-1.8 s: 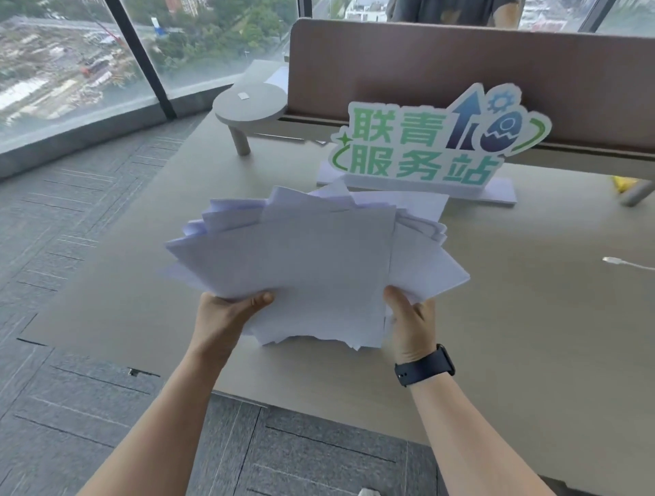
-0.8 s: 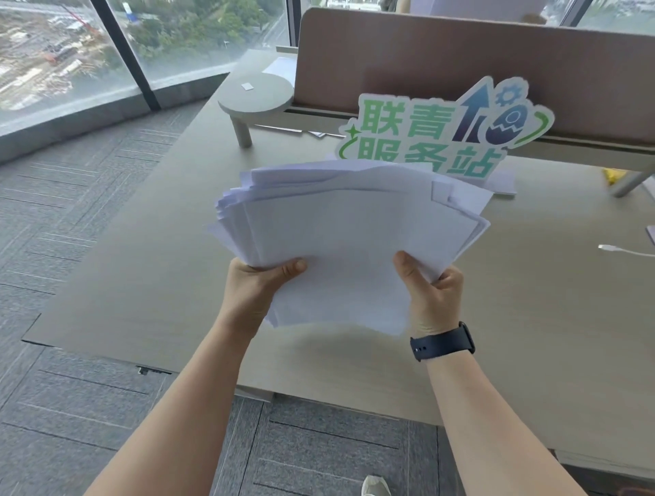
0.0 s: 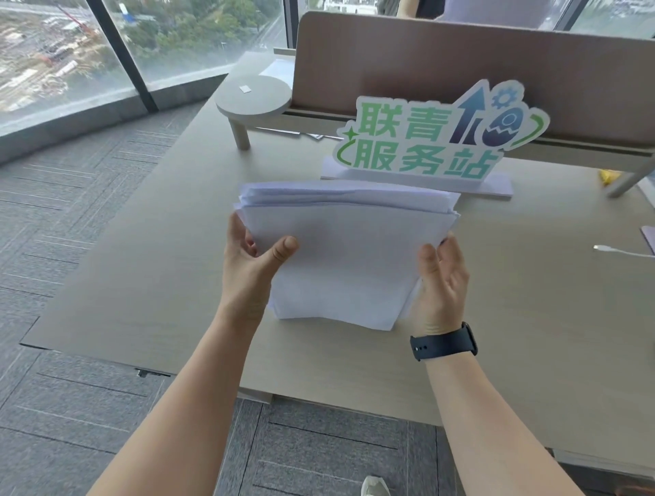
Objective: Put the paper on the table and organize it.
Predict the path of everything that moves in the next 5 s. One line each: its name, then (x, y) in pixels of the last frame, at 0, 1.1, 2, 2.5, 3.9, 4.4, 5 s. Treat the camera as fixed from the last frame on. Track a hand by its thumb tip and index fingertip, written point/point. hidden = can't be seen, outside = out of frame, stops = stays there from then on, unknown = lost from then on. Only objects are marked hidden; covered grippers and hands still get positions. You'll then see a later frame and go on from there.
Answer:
stack of white paper sheets: (344, 258) (344, 268) (345, 272) (357, 247) (375, 251) (377, 290) (380, 287)
left hand: (299, 240)/(273, 206) (271, 181)/(267, 205) (281, 208)/(281, 206) (317, 242)/(307, 236) (337, 294)/(332, 288) (351, 321)/(346, 310) (332, 301)/(333, 300)
right hand: (421, 237)/(416, 237) (444, 220)/(416, 227) (384, 270)/(392, 264) (397, 250)/(405, 244) (403, 293)/(402, 290) (411, 314)/(411, 312) (416, 309)/(420, 308)

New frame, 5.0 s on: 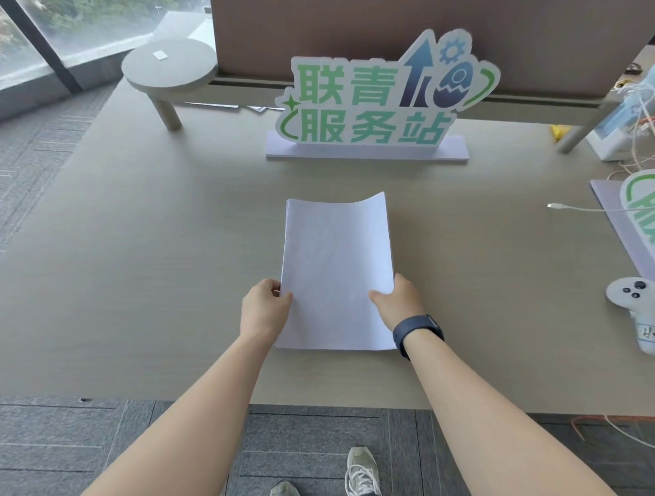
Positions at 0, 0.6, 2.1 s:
stack of white paper sheets: (337, 272) (337, 271) (339, 221)
left hand: (286, 294)/(287, 292) (283, 293)/(283, 271) (289, 234)/(292, 231)
right hand: (376, 292)/(380, 289) (387, 286)/(390, 285) (393, 235)/(386, 223)

